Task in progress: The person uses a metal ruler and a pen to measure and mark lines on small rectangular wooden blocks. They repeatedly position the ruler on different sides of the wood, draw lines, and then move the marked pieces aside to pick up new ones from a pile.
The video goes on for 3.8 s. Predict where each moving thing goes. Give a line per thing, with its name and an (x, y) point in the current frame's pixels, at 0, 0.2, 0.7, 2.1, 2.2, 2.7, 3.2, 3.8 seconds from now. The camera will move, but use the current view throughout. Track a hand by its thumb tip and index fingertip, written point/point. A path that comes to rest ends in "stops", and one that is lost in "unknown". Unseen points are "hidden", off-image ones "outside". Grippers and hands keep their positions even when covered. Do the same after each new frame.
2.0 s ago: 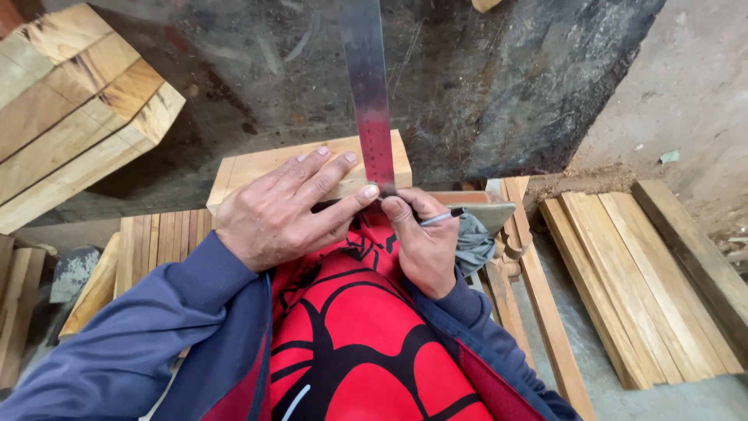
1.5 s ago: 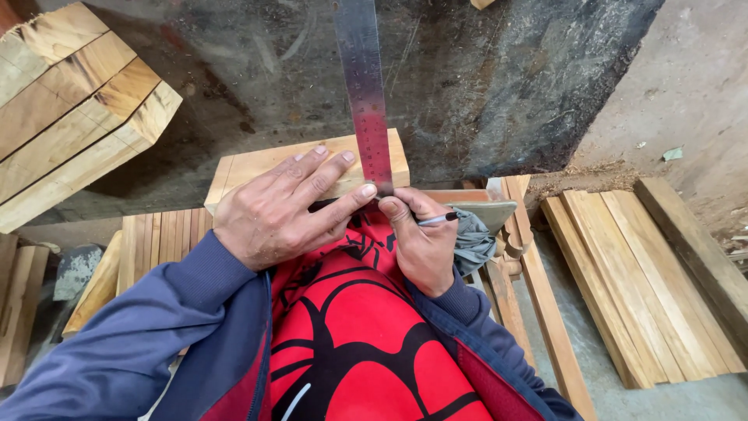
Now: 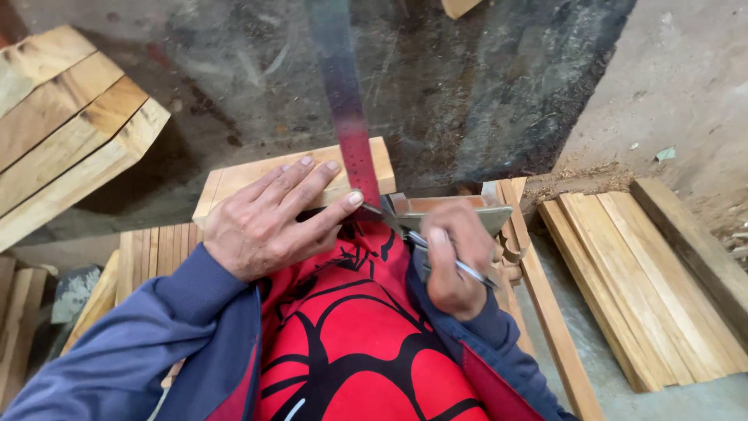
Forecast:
metal try square with black handle: (352, 129) (348, 126) (345, 128) (326, 108) (333, 113) (340, 118) (336, 116) (334, 114)
ballpoint pen: (453, 261) (409, 232) (414, 231) (404, 160) (407, 166) stops
rectangular wooden block: (294, 181) (300, 176) (301, 183) (322, 162) (322, 162) (321, 156) stops
left hand: (344, 227)/(356, 196) (346, 227)/(358, 195) (341, 227)/(359, 200) (372, 199)/(342, 151) (361, 181)/(355, 150) (357, 174)/(360, 148) stops
right hand: (441, 228)/(427, 242) (375, 216)/(380, 210) (371, 211)/(368, 205) (369, 156)/(366, 152) (376, 160)/(369, 148) stops

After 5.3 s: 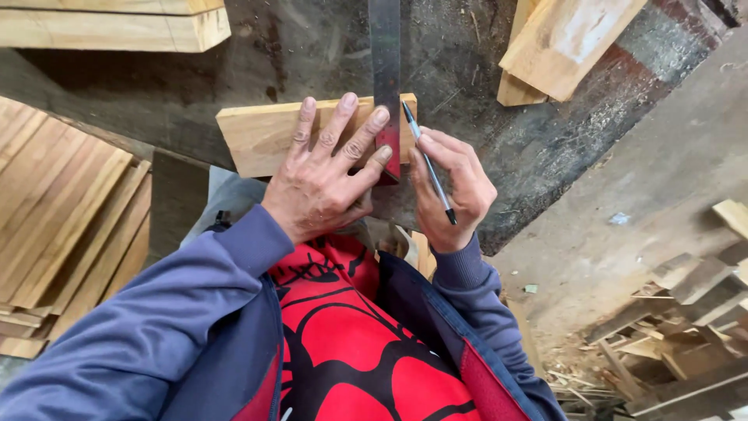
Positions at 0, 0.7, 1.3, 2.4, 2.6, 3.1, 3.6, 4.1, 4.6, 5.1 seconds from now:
metal try square with black handle: (386, 99) (387, 102) (388, 99) (558, 333) (503, 322) (418, 196) (422, 150) (428, 146) stops
ballpoint pen: (429, 163) (444, 209) (452, 227) (538, 394) (502, 383) (474, 217) (448, 192) (452, 189) stops
rectangular wooden block: (316, 134) (317, 135) (322, 134) (333, 152) (338, 140) (364, 108) (388, 120) (397, 119) stops
left hand: (365, 177)/(387, 150) (364, 176)/(386, 152) (366, 177)/(388, 153) (355, 158)/(351, 159) (359, 137)/(352, 153) (401, 182)/(417, 162) (404, 95)/(418, 86) (409, 91)/(422, 85) stops
right hand: (414, 151)/(422, 142) (433, 189)/(432, 185) (440, 196)/(440, 213) (543, 363)/(552, 353) (504, 349)/(516, 337) (477, 194)/(435, 181) (433, 159)/(443, 151) (438, 158)/(444, 149) stops

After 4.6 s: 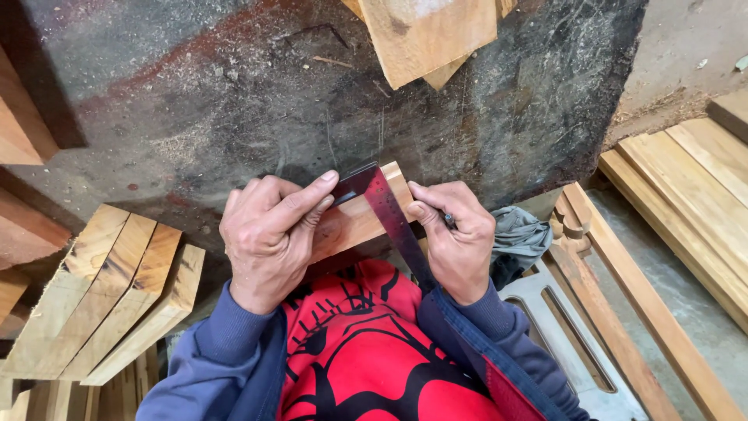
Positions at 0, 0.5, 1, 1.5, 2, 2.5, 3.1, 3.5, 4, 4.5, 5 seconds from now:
ballpoint pen: (448, 219) (447, 219) (447, 219) (503, 238) (432, 229) (425, 241) (441, 252) (424, 229) (424, 219) (543, 262) (425, 240)
rectangular wooden block: (341, 219) (339, 218) (338, 218) (330, 223) (324, 226) (322, 238) (323, 239) (321, 242) (318, 239) stops
left hand: (325, 195)/(334, 180) (325, 195)/(333, 180) (325, 194)/(331, 181) (328, 197)/(330, 183) (326, 194)/(328, 182) (326, 196)/(331, 186) (328, 198)/(329, 186) (326, 203)/(330, 189) (390, 255)/(373, 207) (387, 226)/(375, 208) (385, 237)/(376, 208)
right hand: (410, 200)/(411, 187) (409, 199)/(410, 187) (409, 199)/(410, 187) (556, 222)/(475, 202) (421, 227)/(425, 206) (413, 238)/(415, 227) (433, 254)/(434, 238) (380, 223)/(398, 208) (389, 213)/(411, 222) (520, 220)/(499, 197) (406, 228)/(408, 220)

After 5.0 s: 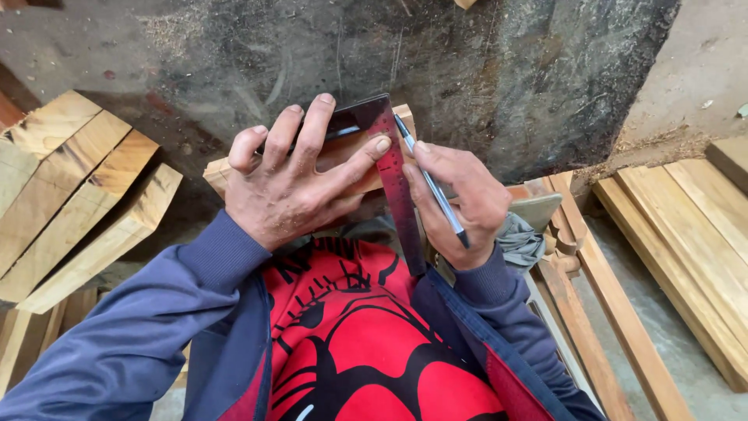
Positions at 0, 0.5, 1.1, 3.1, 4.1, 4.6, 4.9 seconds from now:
metal try square with black handle: (392, 161) (390, 160) (390, 157) (420, 46) stops
ballpoint pen: (431, 181) (460, 226) (459, 248) hidden outside outside (405, 323)
rectangular wooden block: (312, 159) (315, 158) (316, 157) (86, 337) hidden hidden hidden
left hand: (387, 177)/(381, 134) (383, 172)/(381, 133) (379, 169)/(382, 135) (80, 393)/(2, 294) unknown
right hand: (411, 167)/(416, 154) (438, 192)/(437, 200) (432, 207)/(431, 215) unknown

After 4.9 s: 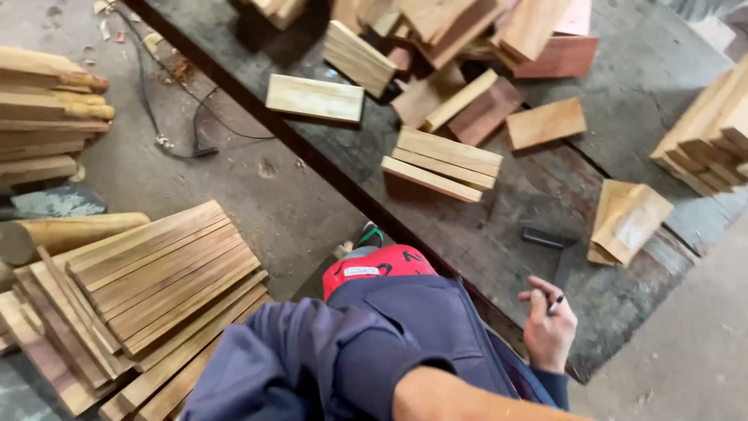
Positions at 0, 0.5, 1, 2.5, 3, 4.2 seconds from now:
metal try square with black handle: (561, 260) (561, 260) (551, 272) (507, 267) (523, 254) (531, 244)
ballpoint pen: (554, 305) (552, 332) (551, 354) (521, 328) (538, 276) (540, 278)
rectangular wooden block: (430, 180) (430, 180) (430, 180) (479, 252) (488, 250) (494, 247)
right hand: (539, 291)/(531, 283) (495, 309)/(492, 293) (532, 340)/(548, 346) (507, 316)/(512, 311) (526, 261)/(531, 254) (527, 262)/(530, 256)

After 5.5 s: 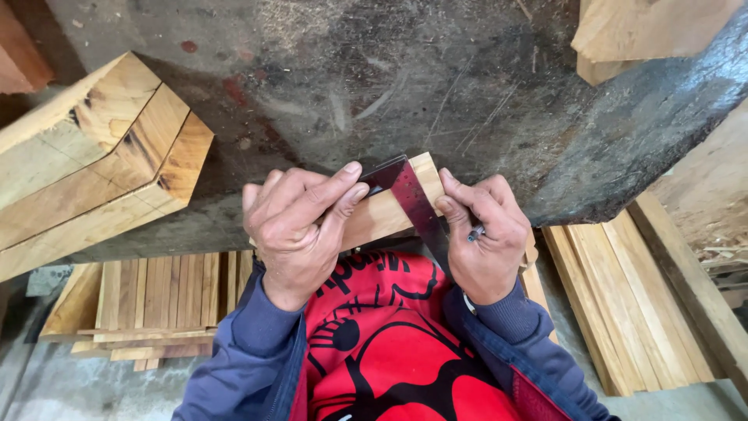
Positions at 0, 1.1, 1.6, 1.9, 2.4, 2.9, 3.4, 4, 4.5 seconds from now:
metal try square with black handle: (416, 203) (410, 213) (413, 217) (413, 216) (411, 217) (554, 378) outside (462, 158) (443, 161)
ballpoint pen: (476, 233) (453, 236) (468, 274) (479, 295) (476, 233) outside outside (543, 230) (499, 186)
rectangular wooden block: (362, 210) (349, 245) (356, 247) (357, 246) (347, 250) (367, 364) (360, 237) (413, 128) (417, 190)
left hand: (359, 184)/(360, 170) (362, 186)/(356, 178) (363, 187)/(357, 181) (364, 187)/(356, 181) (361, 190)/(355, 180) outside (360, 236)/(431, 253) (436, 212)/(386, 154) (477, 255)/(458, 197)
right hand: (444, 192)/(442, 173) (440, 233)/(446, 224) (454, 268)/(455, 260) (464, 286)/(461, 279) (436, 204)/(445, 212) outside/(506, 357) (738, 402)/outside (507, 217)/(506, 200) (464, 183)/(463, 167)

